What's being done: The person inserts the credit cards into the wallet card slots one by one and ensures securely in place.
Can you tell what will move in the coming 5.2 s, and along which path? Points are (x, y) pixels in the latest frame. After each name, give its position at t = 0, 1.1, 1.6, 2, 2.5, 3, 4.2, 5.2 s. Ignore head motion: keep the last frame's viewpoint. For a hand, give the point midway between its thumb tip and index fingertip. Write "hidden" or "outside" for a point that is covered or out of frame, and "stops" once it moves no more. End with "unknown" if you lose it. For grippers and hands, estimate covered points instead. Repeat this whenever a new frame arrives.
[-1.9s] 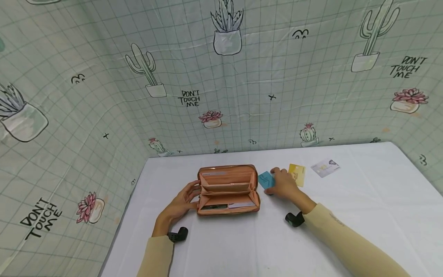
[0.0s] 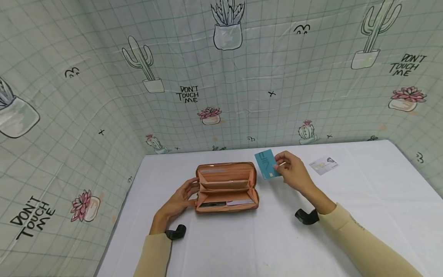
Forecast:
teal credit card: (267, 164) (241, 159) (240, 161) (239, 164) (238, 165) (238, 167) stops
right hand: (276, 163) (249, 156) (246, 159) (244, 161) (241, 163) (241, 165) (278, 161) (295, 170)

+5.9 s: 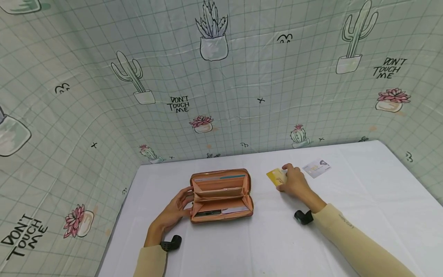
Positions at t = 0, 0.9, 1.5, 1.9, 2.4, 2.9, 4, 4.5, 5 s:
yellow credit card: (278, 178) (275, 171) (254, 162) (233, 166) (218, 171) (211, 172) (207, 175) stops
right hand: (281, 177) (282, 167) (261, 159) (241, 162) (225, 166) (217, 168) (210, 172) stops

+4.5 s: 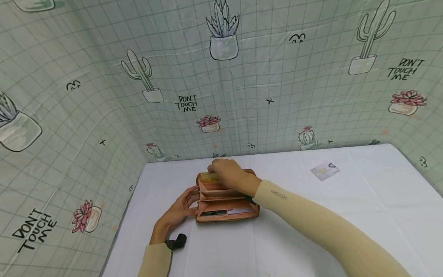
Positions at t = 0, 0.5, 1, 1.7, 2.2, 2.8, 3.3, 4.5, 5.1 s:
right hand: (214, 175) (214, 174) (215, 175) (216, 177) (222, 176) (264, 161) (302, 161) (332, 169) (332, 171)

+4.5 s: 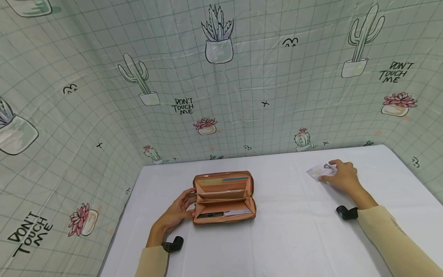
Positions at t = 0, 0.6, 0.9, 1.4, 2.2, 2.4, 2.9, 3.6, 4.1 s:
white patterned credit card: (321, 172) (320, 173) (318, 175) (312, 173) (279, 165) (271, 163) (250, 165) (237, 170) (236, 169)
right hand: (327, 170) (327, 172) (327, 174) (315, 165) (285, 158) (276, 155) (255, 157) (240, 164) (239, 163)

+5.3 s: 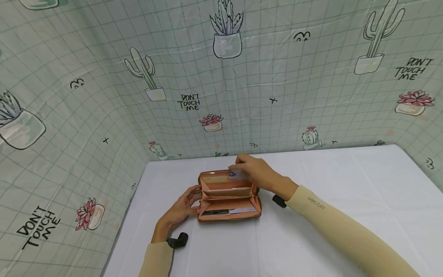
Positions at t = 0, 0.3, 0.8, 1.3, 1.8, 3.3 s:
right hand: (236, 170) (236, 171) (238, 173) (238, 176) (239, 176) (283, 179)

